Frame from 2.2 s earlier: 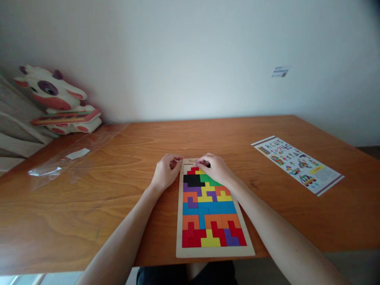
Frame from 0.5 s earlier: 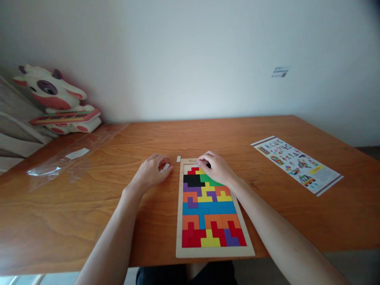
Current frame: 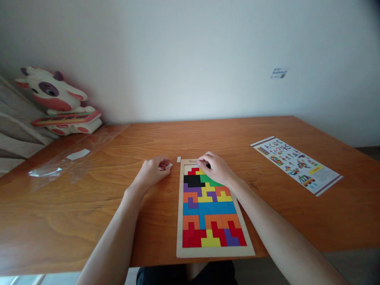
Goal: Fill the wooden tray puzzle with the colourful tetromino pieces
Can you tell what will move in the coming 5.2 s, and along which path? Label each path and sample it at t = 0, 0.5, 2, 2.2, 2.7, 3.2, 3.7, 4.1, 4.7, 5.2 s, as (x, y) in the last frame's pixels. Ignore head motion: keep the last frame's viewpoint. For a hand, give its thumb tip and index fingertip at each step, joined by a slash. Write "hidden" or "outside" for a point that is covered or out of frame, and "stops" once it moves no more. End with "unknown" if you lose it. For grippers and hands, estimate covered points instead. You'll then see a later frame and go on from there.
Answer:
small white rectangular piece: (169, 165) (180, 163) (185, 169) (186, 169) hidden hidden hidden hidden hidden hidden
left hand: (170, 167)/(170, 164) (181, 165)/(182, 163) (186, 168)/(187, 169) (186, 169)/(187, 168) (179, 163)/(181, 162) (164, 171)/(173, 159) (175, 166)/(181, 161) (176, 165)/(180, 163) stops
right hand: (198, 163)/(197, 165) (198, 162)/(197, 163) (198, 165)/(196, 166) (198, 165)/(196, 166) (199, 163)/(196, 163) (200, 162)/(196, 163) (199, 163)/(196, 163) (200, 162)/(196, 162) (209, 168)/(192, 162) (202, 171)/(182, 162)

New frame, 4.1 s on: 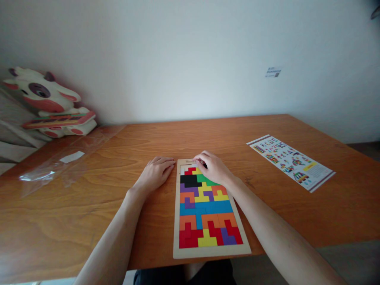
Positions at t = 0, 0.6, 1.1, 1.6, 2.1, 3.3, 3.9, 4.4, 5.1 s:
left hand: (173, 166)/(177, 163) (172, 164)/(175, 165) (173, 163)/(175, 164) (175, 167)/(179, 165) (181, 173)/(186, 169) stops
right hand: (197, 161)/(193, 162) (206, 168)/(188, 162) (198, 171)/(179, 162) (189, 173)/(193, 168) (188, 171)/(192, 168) (192, 168)/(193, 164) (197, 173)/(198, 168) (195, 173)/(196, 171) (193, 176)/(197, 172)

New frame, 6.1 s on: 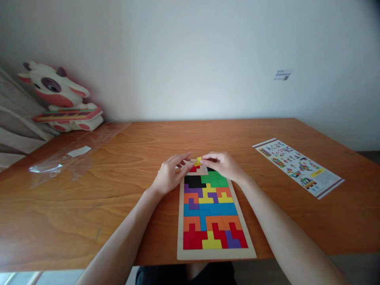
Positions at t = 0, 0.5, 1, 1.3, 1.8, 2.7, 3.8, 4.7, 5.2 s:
yellow T-shaped puzzle piece: (198, 162) (197, 172) (197, 174) (198, 173) (197, 173) (200, 170) (204, 170) stops
left hand: (190, 166)/(192, 157) (191, 165)/(192, 164) (197, 178)/(196, 173) (195, 175)/(196, 171) (196, 177)/(201, 164) (194, 178)/(199, 168) (201, 185)/(205, 176) (197, 179)/(198, 172) (195, 177)/(197, 172)
right hand: (202, 162)/(199, 161) (202, 169)/(203, 166) (202, 172)/(205, 167) (203, 164)/(207, 164) (207, 161)/(203, 165) (203, 166)/(208, 167) (208, 164)/(210, 165) (205, 168)/(211, 166) (204, 164)/(212, 165)

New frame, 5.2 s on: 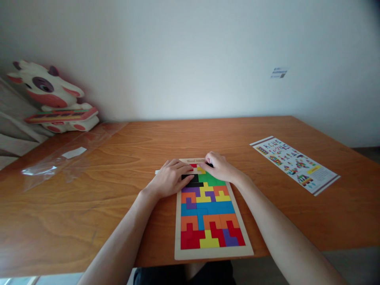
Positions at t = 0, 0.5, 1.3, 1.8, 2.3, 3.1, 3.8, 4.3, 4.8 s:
left hand: (192, 177)/(194, 171) (189, 174)/(192, 171) (187, 173)/(191, 170) (183, 173)/(192, 167) (190, 179)/(200, 172) (170, 170)/(174, 165) (179, 170)/(177, 168) (192, 180)/(195, 173) (192, 180)/(197, 172)
right hand: (202, 163)/(209, 164) (203, 166)/(211, 164) (199, 161)/(210, 162) (206, 160)/(214, 158) (205, 164)/(213, 162) (217, 150)/(217, 154) (204, 167)/(210, 161) stops

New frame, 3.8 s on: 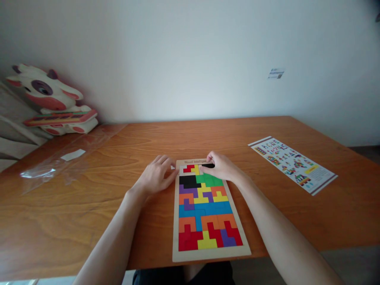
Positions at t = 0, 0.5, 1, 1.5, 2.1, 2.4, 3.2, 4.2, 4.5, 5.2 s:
black L-shaped puzzle piece: (208, 165) (207, 165) (209, 163) (207, 165) (206, 163) (189, 166) (189, 166) (183, 155) (177, 162) (185, 168)
black L-shaped puzzle piece: (214, 167) (214, 167) (214, 167) (214, 167) (214, 167) (213, 166) (210, 163) (190, 158) (183, 156) (191, 164)
left hand: (177, 171)/(176, 170) (190, 181)/(193, 174) (190, 182)/(195, 173) (190, 182)/(196, 175) (191, 181)/(196, 173) (194, 172)/(191, 173) (189, 171)/(191, 173) (186, 159)/(191, 162) (184, 162)/(187, 166) (188, 171)/(192, 167)
right hand: (202, 168)/(208, 162) (202, 168)/(206, 163) (202, 166)/(207, 165) (203, 167)/(204, 164) (202, 159)/(202, 162) (191, 162)/(191, 165) (203, 165)/(202, 162) (195, 152)/(192, 157) (194, 159)/(198, 162) (195, 171)/(197, 165)

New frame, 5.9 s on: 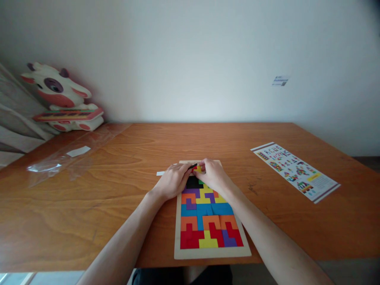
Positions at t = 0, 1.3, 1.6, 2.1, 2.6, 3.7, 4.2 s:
red Z-shaped puzzle piece: (195, 169) (195, 167) (195, 167) (195, 167) (204, 171) (201, 173) (201, 173)
yellow T-shaped puzzle piece: (199, 169) (201, 169) (200, 169) (212, 161) (216, 166) (195, 168) (193, 171)
black L-shaped puzzle piece: (192, 168) (195, 172) (194, 172) (194, 170) (200, 174) (187, 161) (187, 161)
black L-shaped puzzle piece: (195, 165) (198, 171) (198, 171) (197, 169) (203, 173) (190, 159) (190, 160)
left hand: (191, 171)/(196, 167) (194, 176)/(193, 177) (193, 176)/(193, 177) (194, 174)/(194, 175) (199, 179)/(203, 178) (188, 165)/(186, 171) (189, 165)/(185, 173)
right hand: (194, 171)/(198, 166) (213, 165)/(209, 162) (206, 166)/(205, 165) (211, 160)/(208, 157) (217, 162)/(211, 168) (195, 165)/(195, 166) (192, 166)/(194, 167)

